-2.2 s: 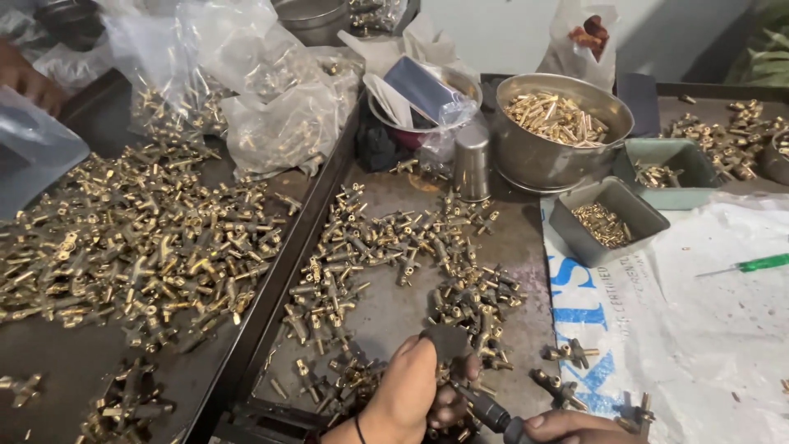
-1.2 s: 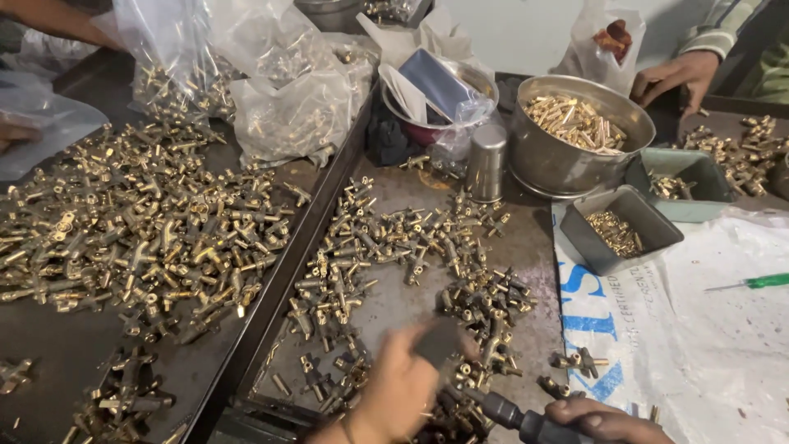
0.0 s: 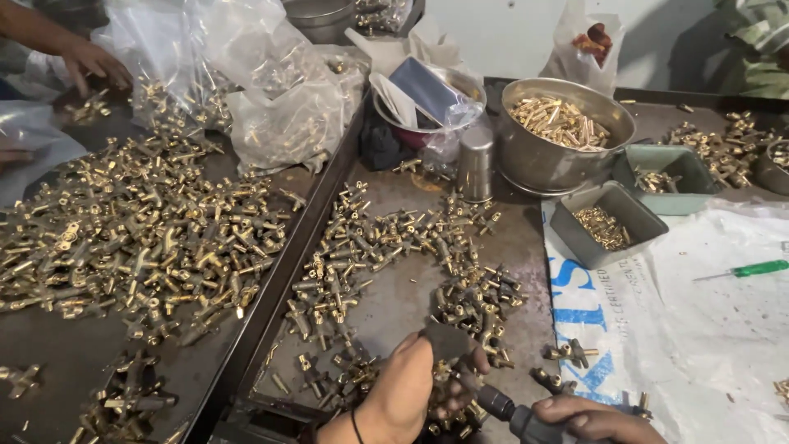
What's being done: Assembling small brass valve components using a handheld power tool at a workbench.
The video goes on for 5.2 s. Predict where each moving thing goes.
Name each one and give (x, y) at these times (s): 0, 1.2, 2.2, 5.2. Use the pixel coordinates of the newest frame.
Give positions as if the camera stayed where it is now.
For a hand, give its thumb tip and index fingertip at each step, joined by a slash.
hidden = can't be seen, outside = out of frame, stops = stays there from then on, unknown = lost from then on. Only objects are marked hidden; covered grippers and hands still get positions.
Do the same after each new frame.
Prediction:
grey handheld power screwdriver: (542, 427) (569, 424) (565, 419) (568, 397)
left hand: (458, 338)/(475, 366) (366, 305)/(368, 281) (444, 339)/(457, 293) (445, 294)/(470, 323)
right hand: (603, 443)/(581, 428) (637, 429)/(598, 405) (638, 435)/(602, 405) (632, 424)/(614, 405)

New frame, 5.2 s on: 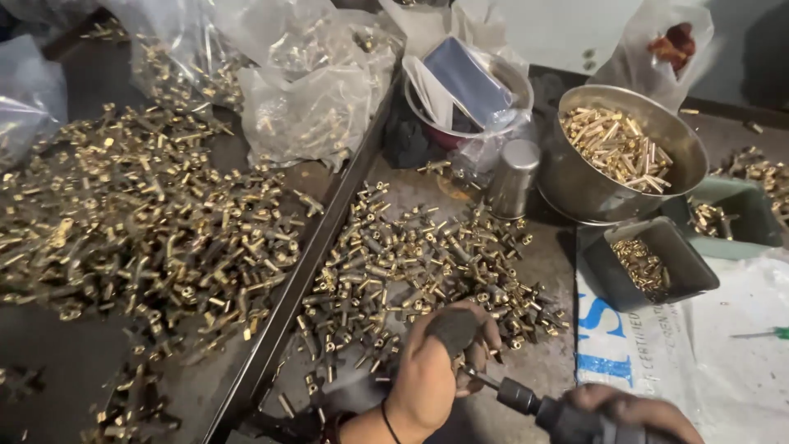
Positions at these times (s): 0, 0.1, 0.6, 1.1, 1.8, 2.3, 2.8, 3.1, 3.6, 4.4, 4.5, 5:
grey handheld power screwdriver: (586, 422) (603, 407) (611, 385) (592, 399) (545, 391) (509, 406) (515, 415) (506, 421) (508, 415) (546, 406) (548, 405) (530, 414)
small brass valve: (459, 364) (464, 359) (471, 334) (456, 348) hidden hidden hidden hidden hidden hidden hidden hidden
small brass valve: hidden hidden hidden hidden (435, 330) (451, 343) hidden hidden hidden hidden hidden hidden
left hand: (468, 319)/(492, 351) (462, 311)/(488, 335) (466, 310)/(482, 306) (450, 299)/(478, 315) (439, 293)/(461, 319) (453, 315)/(476, 327) (391, 316)/(407, 310) (367, 287)/(363, 253) (398, 318)/(420, 288) (447, 321)/(465, 346) (448, 318)/(467, 347) (454, 317)/(476, 343)
right hand: outside/(632, 435) (634, 417)/(619, 384) (603, 389)/(576, 358) (623, 399)/(593, 365) (605, 387)/(573, 371) (572, 415)/(550, 422) (551, 425)/(538, 418) (537, 432)/(525, 427) outside/(530, 438) (600, 413)/(564, 391) (603, 412)/(568, 390) (603, 423)/(577, 411)

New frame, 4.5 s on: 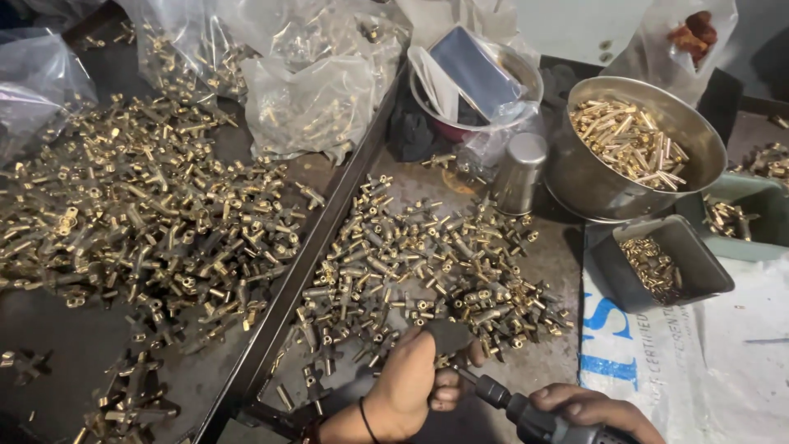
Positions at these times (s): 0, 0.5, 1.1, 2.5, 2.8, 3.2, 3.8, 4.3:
grey handheld power screwdriver: (552, 424) (529, 424) (538, 424) (562, 421) (572, 418) (548, 425) (544, 422) (548, 419)
small brass valve: hidden hidden hidden (445, 366) (442, 365) (446, 369) (444, 380) (441, 383)
left hand: (452, 326)/(472, 360) (460, 329)/(483, 360) (326, 277)/(330, 241) (456, 328)/(479, 366) (448, 319)/(482, 360) (459, 330)/(496, 360) (468, 352)/(503, 367) (465, 347)/(498, 375)
right hand: (612, 439)/(576, 411) (607, 442)/(580, 427) (602, 441)/(569, 417) (626, 430)/(589, 406) (627, 428)/(594, 400) (634, 433)/(598, 412) (624, 434)/(604, 416) (633, 434)/(599, 416)

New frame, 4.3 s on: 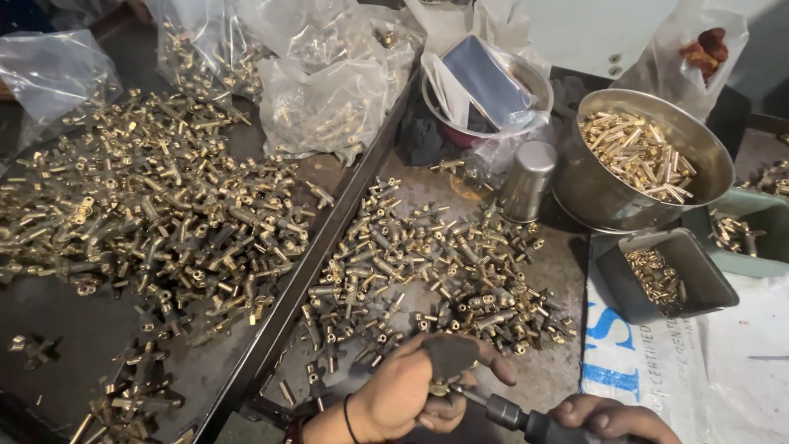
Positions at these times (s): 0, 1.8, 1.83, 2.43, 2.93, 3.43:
small brass valve: (444, 386) (456, 408) (453, 409) hidden hidden hidden
left hand: (469, 351)/(501, 380) (489, 379)/(514, 412) (489, 378)/(514, 414) (294, 260)/(306, 241) (460, 349)/(479, 377) (464, 340)/(500, 384)

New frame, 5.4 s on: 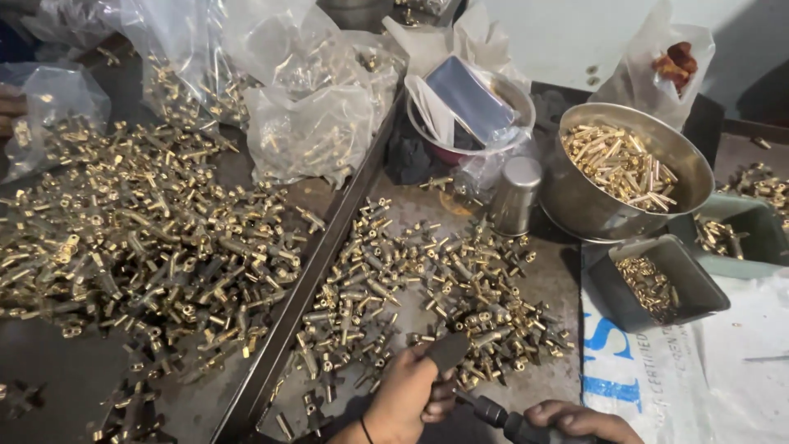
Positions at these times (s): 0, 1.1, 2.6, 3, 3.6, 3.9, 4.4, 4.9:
grey handheld power screwdriver: (530, 428) (586, 432) hidden (535, 437) (581, 441) (586, 437) (558, 436) (528, 441)
small brass valve: (445, 380) (447, 399) hidden hidden hidden hidden hidden hidden
left hand: (444, 350)/(444, 360) (439, 352)/(466, 369) (377, 335)/(392, 316) (453, 358)/(468, 391) (453, 355)/(478, 381) (453, 377)/(477, 385) (323, 306)/(321, 277) (386, 325)/(398, 303)
right hand: outside (617, 430)/(590, 403) unknown

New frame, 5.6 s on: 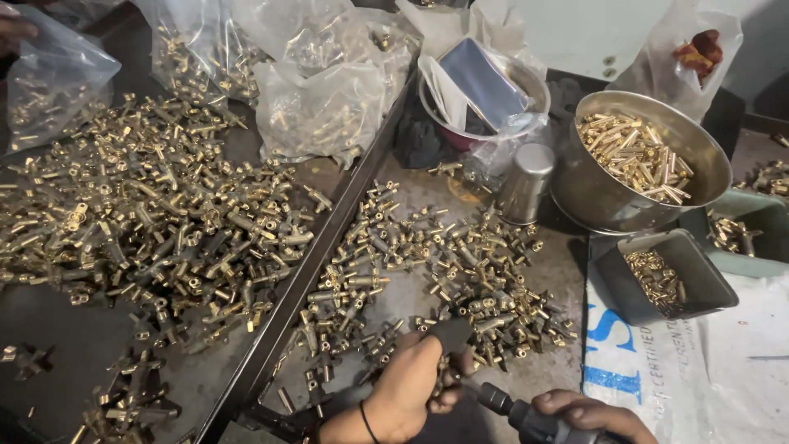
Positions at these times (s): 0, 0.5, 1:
grey handheld power screwdriver: (549, 423) (534, 433) (511, 430)
left hand: (451, 334)/(460, 364) (453, 323)/(472, 374) (450, 350)/(472, 362)
right hand: outside/(580, 415) outside/(580, 430) (565, 442)/(551, 442)

